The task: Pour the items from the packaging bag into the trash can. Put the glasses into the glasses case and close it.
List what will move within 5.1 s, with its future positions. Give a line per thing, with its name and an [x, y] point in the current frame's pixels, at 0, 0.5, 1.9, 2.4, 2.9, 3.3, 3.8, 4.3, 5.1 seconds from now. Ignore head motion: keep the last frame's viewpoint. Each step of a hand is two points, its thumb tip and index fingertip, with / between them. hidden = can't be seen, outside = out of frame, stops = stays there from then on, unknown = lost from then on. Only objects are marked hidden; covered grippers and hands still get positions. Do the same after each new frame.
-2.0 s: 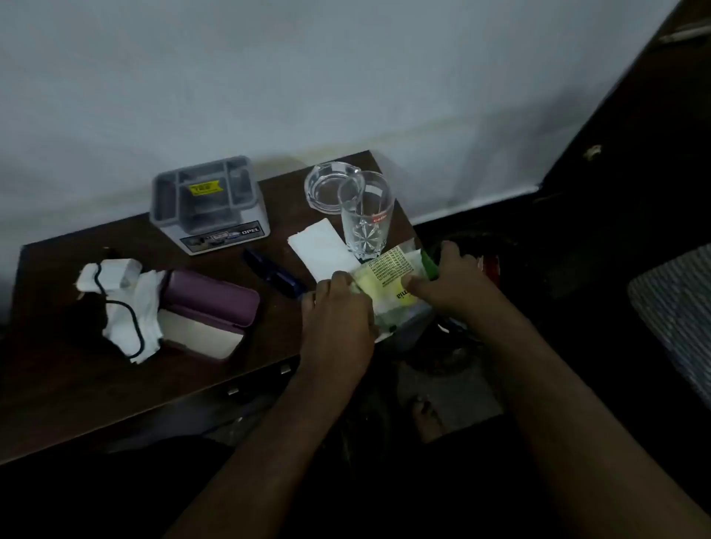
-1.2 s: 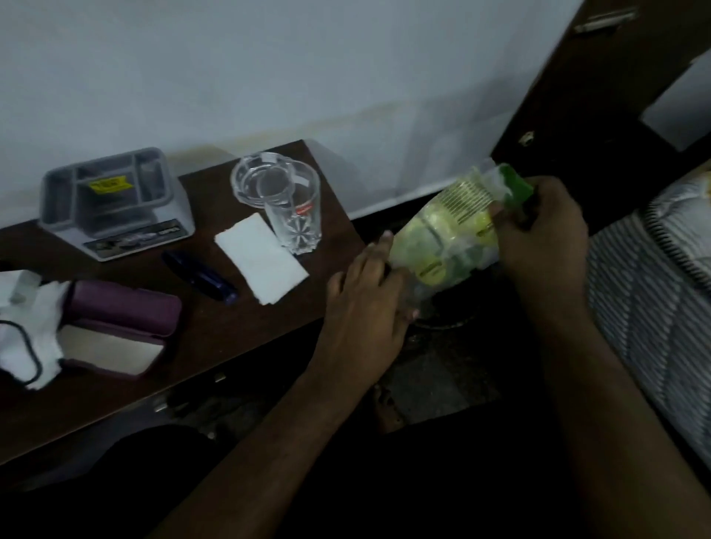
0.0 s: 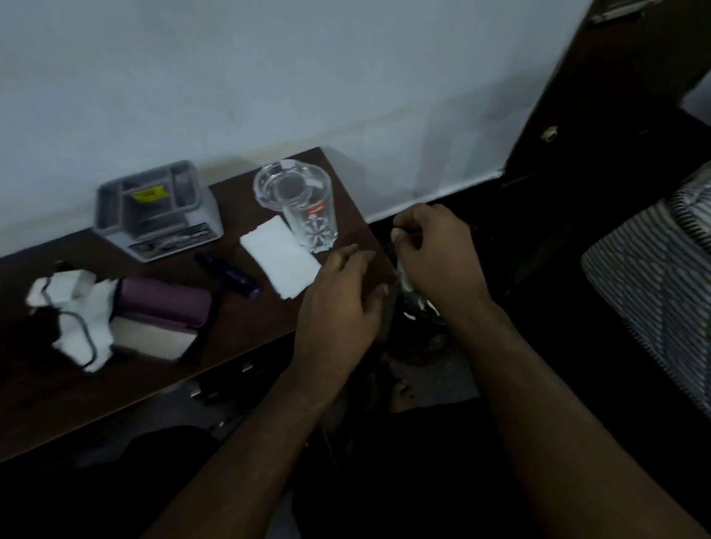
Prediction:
dark blue folded glasses: [228, 276] [228, 276] [147, 260] [130, 324] [125, 316] [98, 321] [107, 329] [107, 329] [144, 316]
purple glasses case: [159, 318] [159, 318] [170, 309] [161, 300] [174, 289] [164, 295] [190, 302] [194, 302] [190, 290]
left hand: [382, 285]/[372, 250] [229, 318]/[218, 281] [178, 348]/[153, 346] [187, 347]/[179, 347] [165, 355]/[153, 338] [158, 361]/[157, 347] [168, 335]/[149, 334] [162, 335]/[156, 336] [157, 330]/[144, 299]
right hand: [397, 231]/[399, 225] [230, 260]/[227, 257] [167, 275]/[169, 270] [152, 329]/[152, 329] [159, 326]/[146, 317] [145, 317]/[136, 302] [195, 308]/[214, 300] [190, 301]/[203, 281] [191, 314]/[189, 299]

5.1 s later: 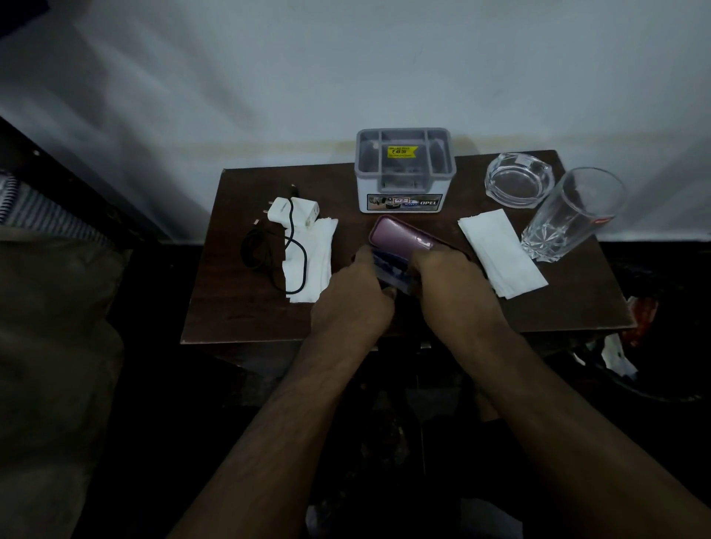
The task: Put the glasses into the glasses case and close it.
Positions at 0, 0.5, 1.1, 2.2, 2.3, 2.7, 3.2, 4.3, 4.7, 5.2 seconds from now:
purple glasses case: [404, 255] [412, 255] [418, 266] [421, 274] [417, 265] [413, 247] [412, 248] [420, 251] [421, 272] [420, 279]
left hand: [391, 284]/[377, 249] [408, 290]/[386, 269] [408, 275]/[400, 293] [418, 281]/[407, 243] [411, 258]/[395, 230] [391, 228]/[390, 223] [387, 226]/[382, 222] [388, 238]/[384, 244] [403, 228]/[390, 248] [377, 217]/[374, 228]
right hand: [417, 280]/[413, 264] [426, 287]/[418, 286] [447, 253]/[453, 272] [434, 242]/[439, 230] [435, 235]/[449, 270] [442, 214]/[437, 245] [436, 217]/[430, 239] [430, 244]/[455, 225] [423, 282]/[457, 262] [428, 255]/[462, 227]

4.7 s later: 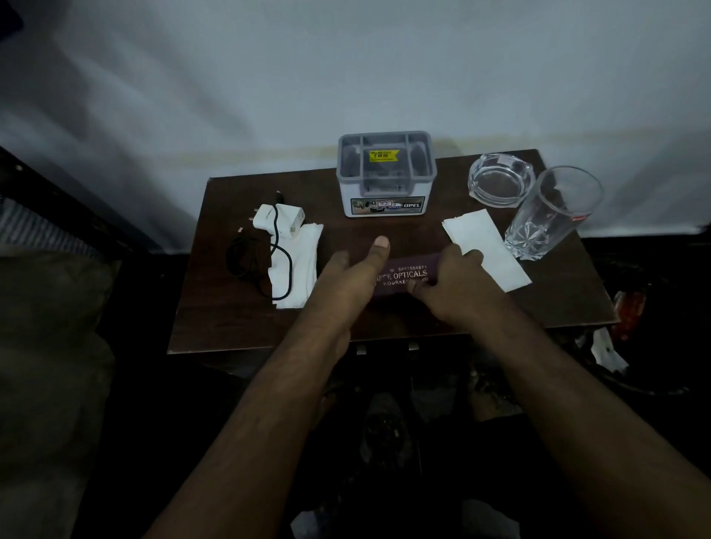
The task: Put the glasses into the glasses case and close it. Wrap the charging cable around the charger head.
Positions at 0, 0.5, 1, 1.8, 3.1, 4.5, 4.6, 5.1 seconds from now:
purple glasses case: [402, 275] [398, 291] stops
white charger head: [279, 218] [279, 218] [279, 218] [276, 217] [257, 194] [396, 505] outside [392, 447]
black charging cable: [260, 255] [260, 255] [260, 255] [246, 248] [131, 242] hidden hidden outside
left hand: [383, 232]/[373, 251] [357, 222]/[356, 233] [262, 235]/[267, 238] [241, 213]/[244, 216] [148, 177]/[132, 156] unknown
right hand: [407, 284]/[441, 263] [410, 258]/[443, 228] [301, 261]/[317, 242] [279, 239]/[288, 218] [249, 219]/[248, 166] [353, 480]/[320, 479] outside/[296, 495] [315, 472]/[321, 459]

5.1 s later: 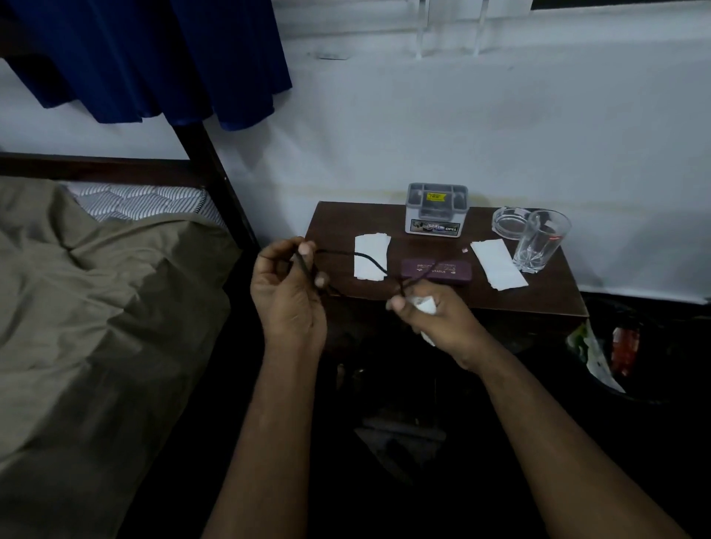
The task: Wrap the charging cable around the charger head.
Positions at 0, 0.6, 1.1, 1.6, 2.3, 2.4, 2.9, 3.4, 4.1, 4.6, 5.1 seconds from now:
white charger head: [425, 315] [433, 287] [430, 293] [422, 294] [438, 300] [440, 299] [436, 307] [429, 316] [415, 305] [348, 247] [311, 252]
black charging cable: [358, 258] [385, 278] [365, 273] [394, 287] [392, 281] [398, 280] [405, 312] [405, 320] [387, 392] [369, 278] [352, 287]
left hand: [310, 253]/[295, 245] [367, 293]/[371, 258] [337, 262]/[344, 269] [385, 292]/[391, 280] [400, 287]/[405, 294] [397, 281]/[407, 294] [411, 301]/[409, 327] [412, 312]/[409, 335] [421, 293]/[424, 319] [346, 253]/[363, 254] [317, 252]/[307, 262]
right hand: [391, 299]/[390, 308] [403, 278]/[397, 273] [399, 287]/[402, 287] [394, 296]/[394, 274] [450, 244]/[435, 270] [455, 242]/[436, 270] [431, 252]/[426, 273] [412, 272]/[416, 287] [412, 275]/[410, 246] [379, 288]/[369, 297] [373, 296]/[372, 302]

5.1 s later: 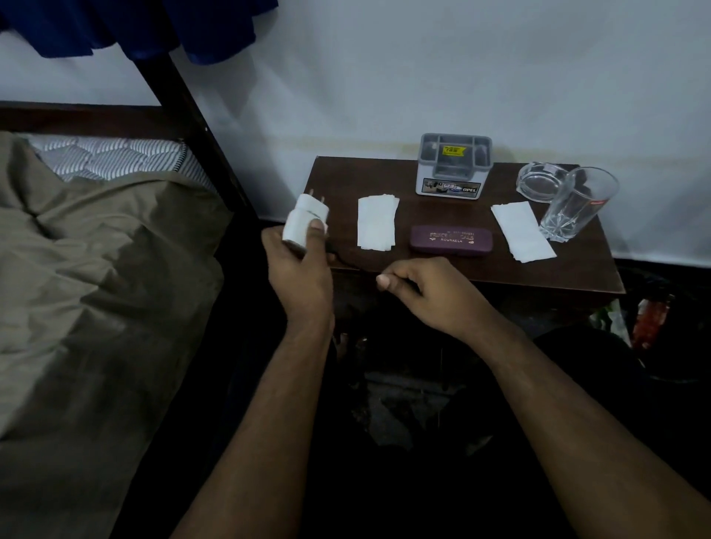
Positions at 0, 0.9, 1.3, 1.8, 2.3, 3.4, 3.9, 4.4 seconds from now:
white charger head: [306, 223] [417, 283] [450, 324] [390, 239] [348, 234] [399, 288] [406, 276] [364, 241]
black charging cable: [355, 264] [416, 290] [439, 328] [400, 248] [371, 249] [401, 287] [411, 263] [372, 235]
left hand: [314, 223]/[302, 235] [416, 258]/[420, 285] [445, 306]/[443, 334] [392, 228]/[397, 245] [361, 227]/[343, 232] [405, 269]/[403, 275] [425, 272]/[421, 268] [385, 234]/[375, 226]
right hand: [381, 276]/[379, 282] [420, 249]/[422, 258] [420, 227]/[422, 260] [405, 271]/[387, 277] [371, 294]/[384, 297] [402, 257]/[409, 263] [414, 241]/[420, 267] [385, 296]/[380, 292]

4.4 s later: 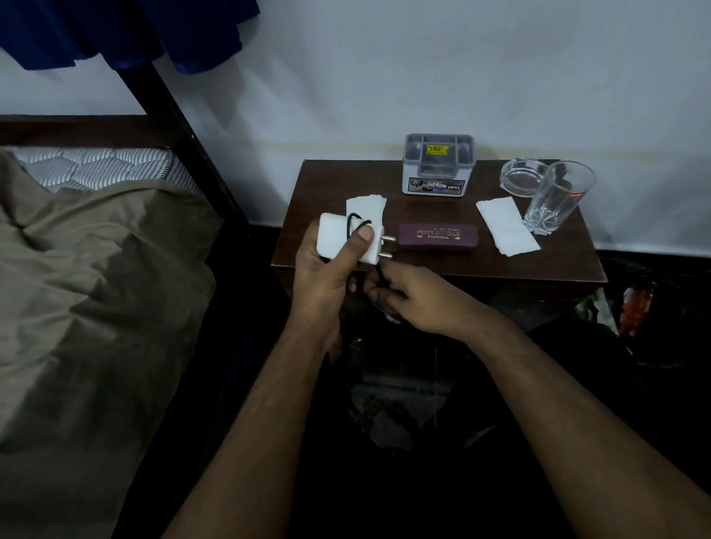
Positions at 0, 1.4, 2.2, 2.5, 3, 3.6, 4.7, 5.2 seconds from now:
white charger head: [349, 239] [331, 233] [327, 239] [353, 258] [340, 252] [322, 244] [322, 249] [317, 240]
black charging cable: [358, 233] [347, 231] [344, 237] [368, 259] [370, 257] [362, 274] [359, 262] [332, 265]
left hand: [369, 231]/[359, 224] [357, 227]/[330, 224] [355, 234]/[328, 229] [382, 266]/[354, 252] [380, 262]/[342, 252] [352, 258]/[316, 237] [355, 258]/[326, 243] [346, 234]/[330, 228]
right hand: [373, 292]/[368, 288] [396, 285]/[388, 273] [383, 295]/[393, 291] [378, 266]/[395, 276] [381, 257]/[368, 268] [375, 267]/[360, 281] [411, 245]/[413, 234] [339, 285]/[336, 298]

